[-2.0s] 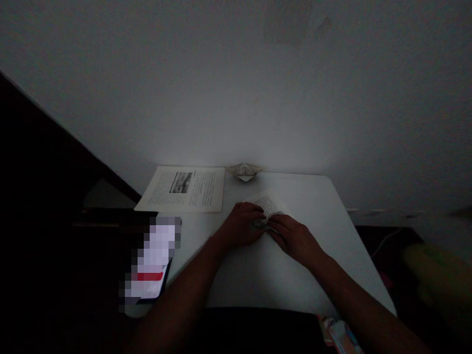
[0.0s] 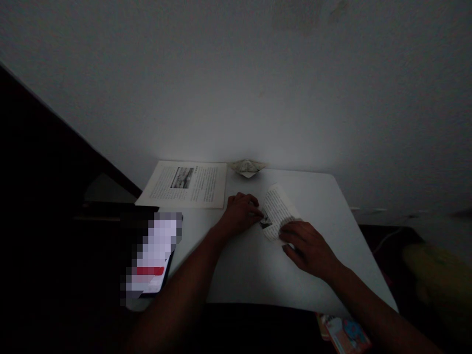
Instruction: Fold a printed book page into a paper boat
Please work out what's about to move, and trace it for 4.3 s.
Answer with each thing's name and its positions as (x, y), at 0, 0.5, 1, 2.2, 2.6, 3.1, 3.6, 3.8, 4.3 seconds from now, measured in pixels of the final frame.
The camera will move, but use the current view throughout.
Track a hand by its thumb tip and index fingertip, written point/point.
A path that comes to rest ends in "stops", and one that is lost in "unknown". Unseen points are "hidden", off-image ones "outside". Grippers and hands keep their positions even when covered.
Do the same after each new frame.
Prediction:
right hand: (287, 246)/(280, 238) (286, 244)/(280, 237) (287, 234)/(286, 236) (286, 218)/(291, 229) stops

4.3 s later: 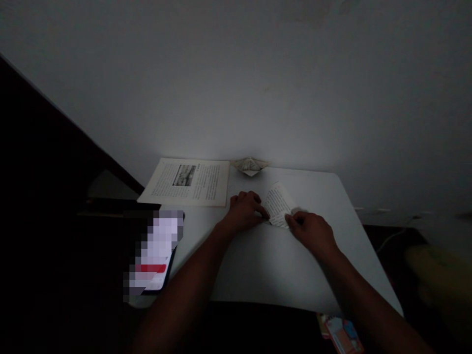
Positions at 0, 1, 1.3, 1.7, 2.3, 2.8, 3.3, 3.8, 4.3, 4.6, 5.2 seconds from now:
right hand: (288, 216)/(292, 225) (289, 215)/(293, 214) (274, 231)/(269, 223) (269, 232)/(266, 225) (271, 233)/(269, 228) (283, 235)/(285, 234) (302, 241)/(306, 243) (303, 233)/(303, 229) (270, 219)/(276, 217) (268, 219)/(279, 216) (282, 207)/(286, 212)

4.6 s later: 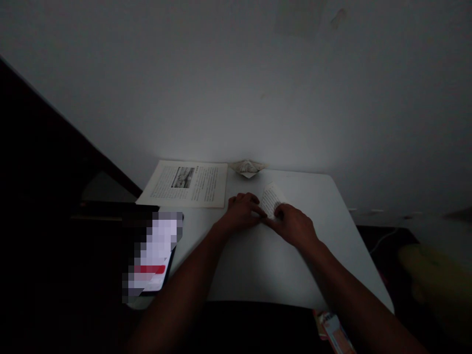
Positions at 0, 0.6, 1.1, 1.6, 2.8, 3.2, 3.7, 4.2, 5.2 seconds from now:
folded printed book page: (275, 206) (274, 206) (274, 205) (274, 206) (276, 211) (278, 214) (279, 217) (280, 222) (282, 225)
left hand: (262, 221)/(265, 216) (259, 221)/(263, 215) (261, 221)/(263, 216) (259, 220)/(263, 215) (258, 218)/(260, 215) (259, 211)/(259, 209) (260, 217)/(260, 216) (260, 217)/(260, 218) (269, 218)/(265, 218)
right hand: (265, 220)/(276, 217) (279, 208)/(283, 213) (264, 216)/(269, 220) (275, 225)/(281, 226) (265, 237)/(260, 222) (264, 231)/(260, 216) (266, 227)/(261, 212) (273, 220)/(274, 204) (277, 214)/(283, 197)

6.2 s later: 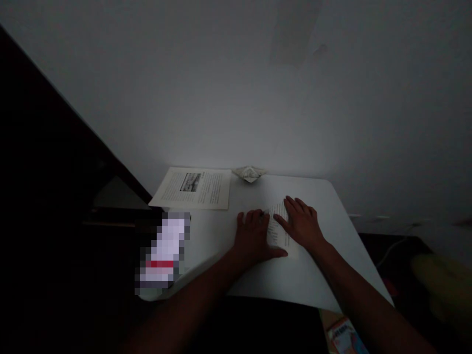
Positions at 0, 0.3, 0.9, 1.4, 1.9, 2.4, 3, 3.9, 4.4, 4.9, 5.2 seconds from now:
folded printed book page: (282, 228) (277, 225) (271, 223) stops
left hand: (286, 258)/(269, 217) (270, 239)/(266, 216) (271, 246)/(265, 221) (271, 244)/(266, 223) (273, 244)/(271, 225) (270, 242)/(270, 227) (268, 239)/(268, 229) (263, 230)/(259, 230) (262, 226)/(254, 221) (261, 227)/(255, 222) (267, 227)/(261, 225)
right hand: (277, 216)/(284, 200) (286, 216)/(289, 205) (282, 240)/(281, 225) (277, 243)/(276, 227) (278, 242)/(275, 224) (277, 243)/(275, 224) (278, 239)/(276, 227) (284, 230)/(285, 228) (281, 224)/(288, 226) (280, 224)/(291, 228) (280, 226)/(291, 232)

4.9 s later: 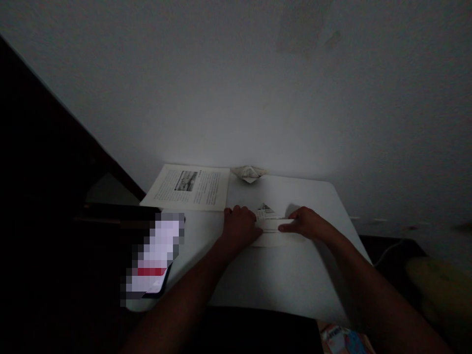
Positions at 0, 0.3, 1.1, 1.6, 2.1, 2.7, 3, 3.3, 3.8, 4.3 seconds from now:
left hand: (260, 230)/(254, 225) (266, 230)/(260, 228) (270, 229)/(259, 222) (251, 231)/(241, 221) (256, 222)/(250, 223) (277, 212)/(263, 227) (278, 215)/(264, 226) (279, 215)/(264, 227) (277, 212)/(262, 226) (282, 239)/(280, 239)
right hand: (280, 228)/(291, 232) (280, 229)/(291, 236) (267, 228)/(277, 230) (268, 230)/(278, 227) (269, 230)/(279, 229) (269, 228)/(281, 228) (276, 230)/(288, 228) (286, 231)/(300, 232) (305, 228)/(306, 229) (274, 252)/(268, 237)

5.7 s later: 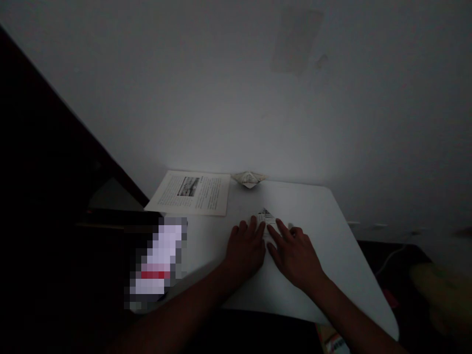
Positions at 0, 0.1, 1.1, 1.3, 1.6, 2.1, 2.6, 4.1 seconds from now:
folded printed book page: (268, 230) (268, 229) (266, 222) stops
left hand: (261, 243)/(265, 224) (261, 242)/(264, 223) (264, 225)/(264, 207) (263, 219)/(260, 211) (260, 216)/(258, 207) stops
right hand: (271, 245)/(269, 226) (270, 244)/(268, 226) (268, 218)/(265, 207) (271, 215)/(267, 206) (270, 217)/(269, 206) (271, 215)/(271, 209) (275, 214)/(274, 207) (269, 221)/(274, 204)

